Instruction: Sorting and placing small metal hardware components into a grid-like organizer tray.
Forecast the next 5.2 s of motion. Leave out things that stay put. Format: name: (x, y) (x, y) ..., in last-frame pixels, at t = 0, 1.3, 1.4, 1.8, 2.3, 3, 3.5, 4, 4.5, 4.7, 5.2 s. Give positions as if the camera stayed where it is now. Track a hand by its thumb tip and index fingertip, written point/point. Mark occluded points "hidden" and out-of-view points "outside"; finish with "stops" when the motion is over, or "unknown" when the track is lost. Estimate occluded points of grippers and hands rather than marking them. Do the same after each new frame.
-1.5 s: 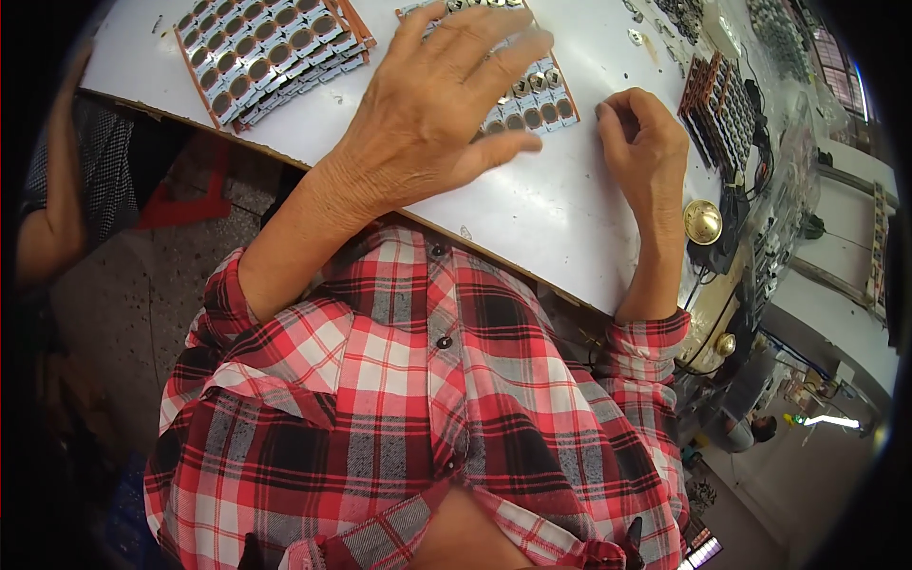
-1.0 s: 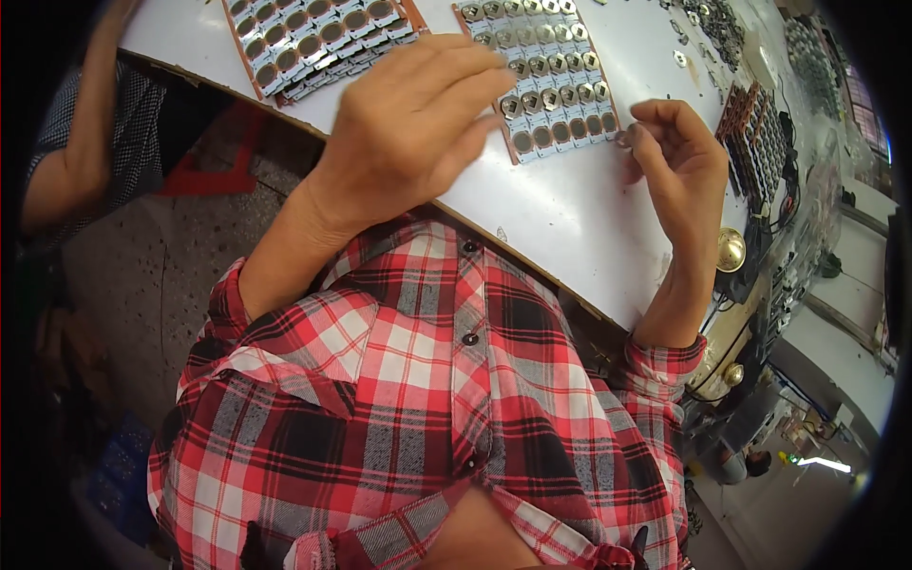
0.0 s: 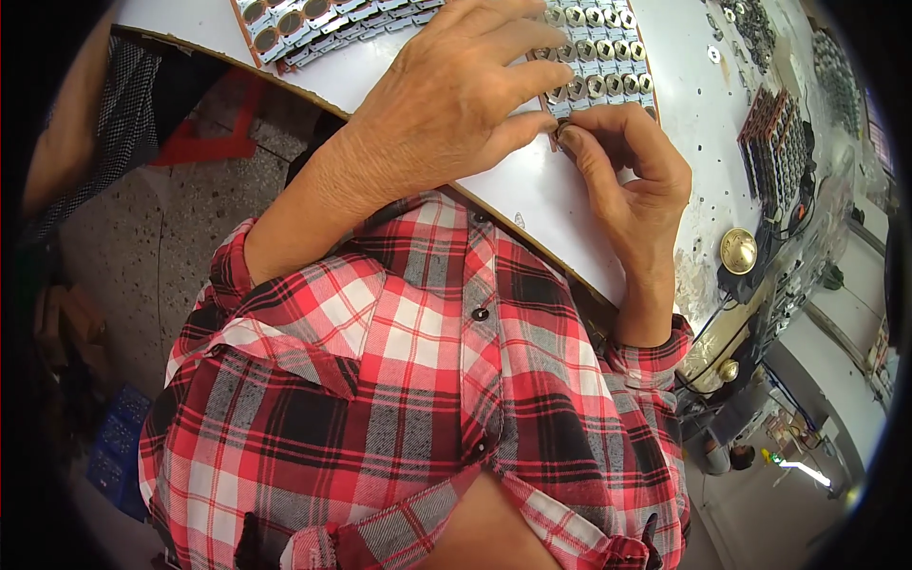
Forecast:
small round metal piece: hidden hidden hidden hidden (708, 56) (608, 131) (592, 127) (593, 126) hidden hidden hidden
left hand: (538, 80)/(566, 54) (518, 103)/(561, 71) (521, 104)/(561, 73) unknown
right hand: (573, 133)/(578, 121) (567, 145)/(564, 126) (570, 146)/(565, 125) (582, 142)/(576, 121) (717, 64)/(716, 54) (619, 133)/(608, 116) (597, 131)/(594, 118) (601, 137)/(598, 117) (720, 41)/(721, 23) (700, 65)/(699, 43) (695, 110)/(690, 100)

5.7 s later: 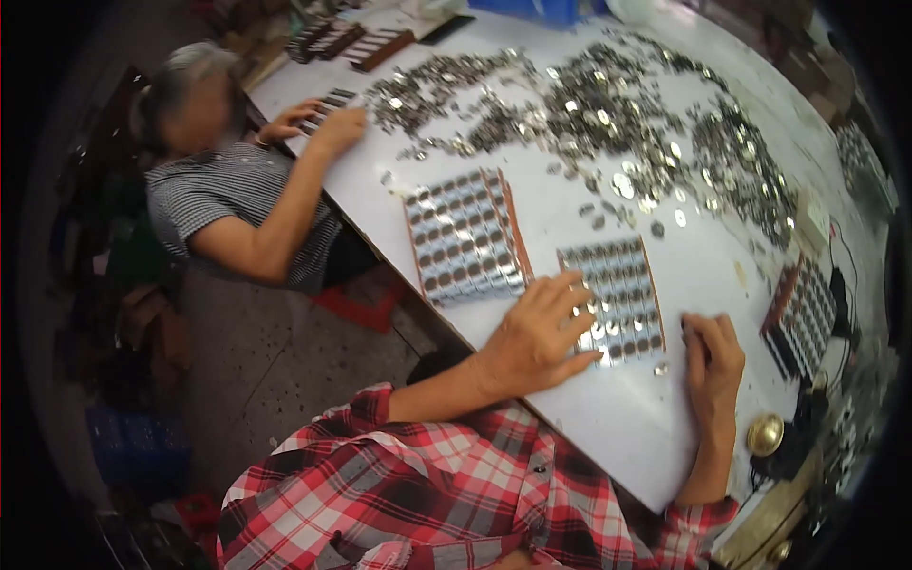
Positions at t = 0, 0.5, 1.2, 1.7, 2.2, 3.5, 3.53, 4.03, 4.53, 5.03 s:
small round metal piece: (660, 369) (660, 369) (660, 369) (664, 368) (645, 363) (614, 345) (614, 345) (606, 345) (611, 352) (611, 352)
small round metal piece: hidden hidden hidden hidden hidden hidden hidden hidden (658, 354) (681, 342)
right hand: (694, 335)/(690, 316) (709, 327)/(702, 326) (698, 333)/(701, 310) (690, 338)/(690, 322) (661, 362)/(660, 344) (626, 349)/(626, 339) (626, 349)/(626, 339) (630, 349)/(630, 335) (695, 347)/(698, 335) (678, 341)/(679, 326)

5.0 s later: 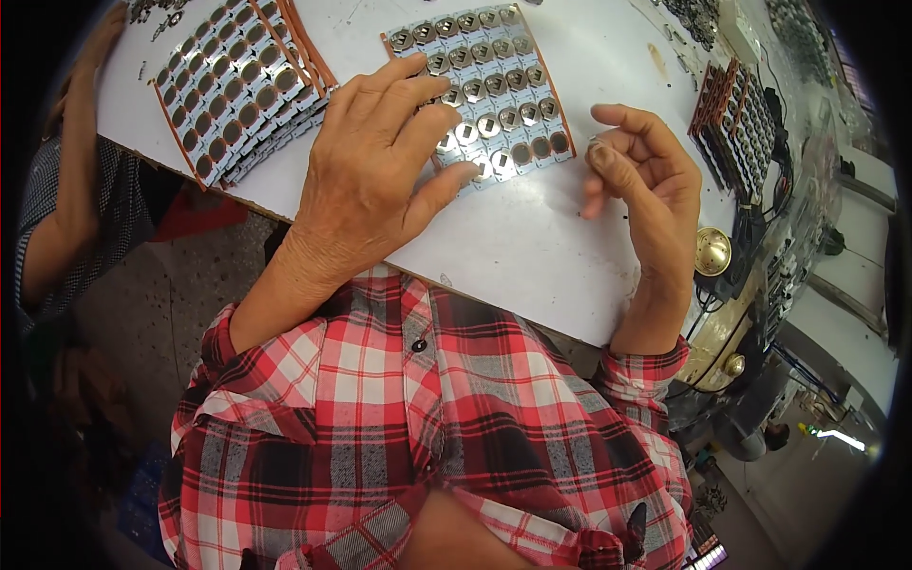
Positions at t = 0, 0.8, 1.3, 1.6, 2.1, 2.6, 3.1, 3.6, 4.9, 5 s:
small round metal piece: (596, 147) (527, 155) (526, 154) (519, 169) (521, 167) hidden hidden hidden (510, 175) (510, 175)
handful of small metal pieces: hidden hidden hidden hidden hidden outside (608, 29) (608, 39) stops
left hand: (456, 168)/(449, 119) (461, 174)/(456, 119) (467, 180)/(458, 116) (466, 188)/(455, 120) (461, 157)/(451, 79) outside (653, 11)/(636, 6) (559, 3)/outside (589, 67)/(580, 58) (608, 77)/(590, 73)
right hand: (595, 147)/(591, 126) (534, 155)/(532, 141) (534, 157)/(531, 142) (530, 173)/(528, 157) (529, 171)/(527, 149) (512, 179)/(514, 162) (506, 175)/(511, 159) (508, 177)/(517, 163) (600, 107)/(617, 92) (611, 107)/(631, 91)

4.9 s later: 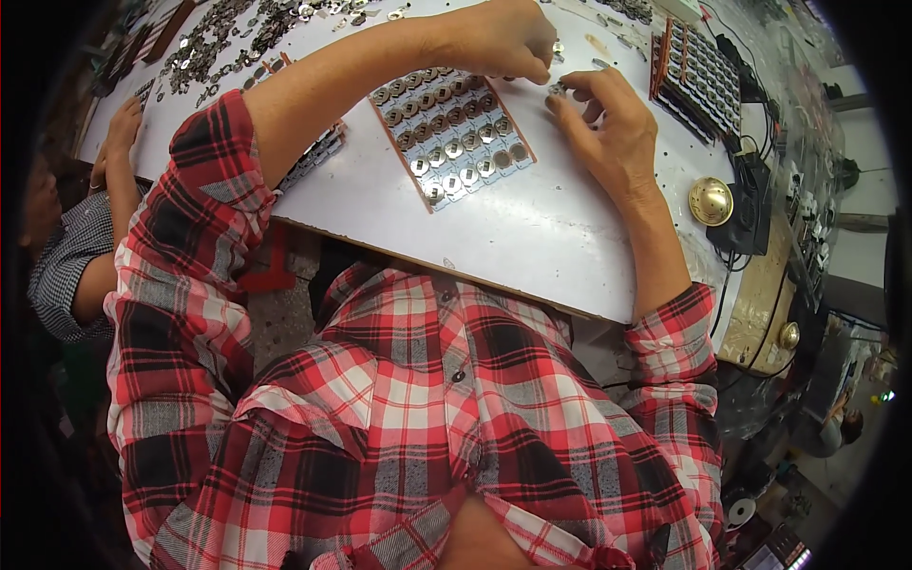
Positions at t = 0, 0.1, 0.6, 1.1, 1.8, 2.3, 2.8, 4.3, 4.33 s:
small round metal piece: (556, 90) (567, 83) (566, 80) (554, 103) (574, 75) (561, 107) (517, 145) (491, 151) (491, 151)
left hand: (538, 72)/(531, 68) (554, 74)/(541, 76) (558, 63)/(553, 74) (542, 82)/(534, 85) (566, 59)/(565, 58) (542, 104)/(540, 87) (476, 132)/(479, 94) unknown
right hand: (559, 102)/(569, 84) (566, 97)/(576, 77) (579, 89)/(574, 72) (568, 93)/(555, 108) (587, 85)/(563, 88) (586, 100)/(564, 103) (531, 135)/(523, 120) (570, 135)/(564, 123) (568, 139)/(563, 128)

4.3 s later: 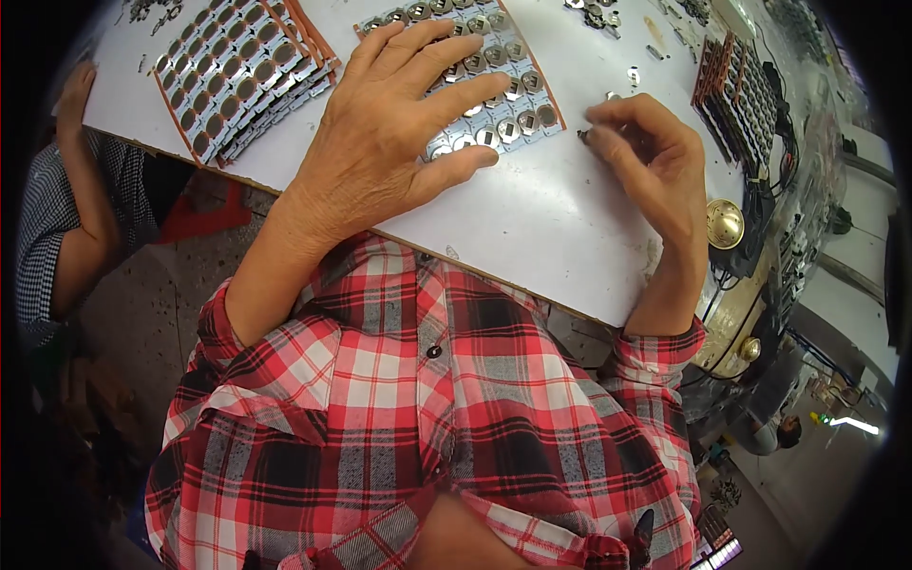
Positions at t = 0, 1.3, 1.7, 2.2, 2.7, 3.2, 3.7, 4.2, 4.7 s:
blue grid tray with orange edges, mostly filled: (463, 83) (463, 83) (463, 83) (463, 83) (463, 83) (463, 83) (458, 70) (553, 52) (745, 91)
small round metal piece: (584, 137) (570, 132) (554, 120) (552, 119) (553, 123) (550, 124) hidden hidden hidden
right hand: (606, 124)/(603, 110) (577, 128)/(588, 117) (561, 118)/(565, 109) (563, 121)/(563, 112) (564, 129)/(561, 117) (575, 114)/(602, 76) (471, 178)/(543, 57) (532, 119)/(639, 42) (723, 87)/(761, 116)

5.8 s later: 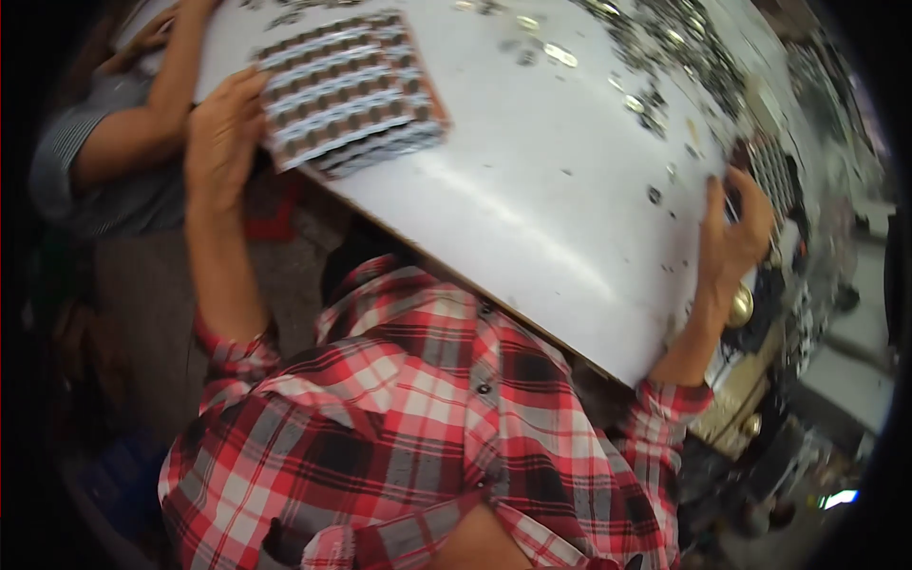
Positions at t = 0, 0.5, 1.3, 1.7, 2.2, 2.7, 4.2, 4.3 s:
blue grid tray with orange edges and dark round slots: (335, 88) (564, 240) (586, 253) (589, 242) (600, 239) stops
small round metal piece: (654, 195) (654, 195) (598, 191) (592, 186) (562, 183) stops
left hand: (251, 77)/(265, 68) (513, 218)/(515, 198) (567, 331)/(578, 270) stops
right hand: (716, 179)/(733, 170) (667, 200)/(667, 184) (604, 192)/(593, 183) (595, 184)/(591, 165) (575, 182)/(571, 176) (573, 186)/(574, 177) (591, 183)/(590, 171) (592, 182)/(591, 171)

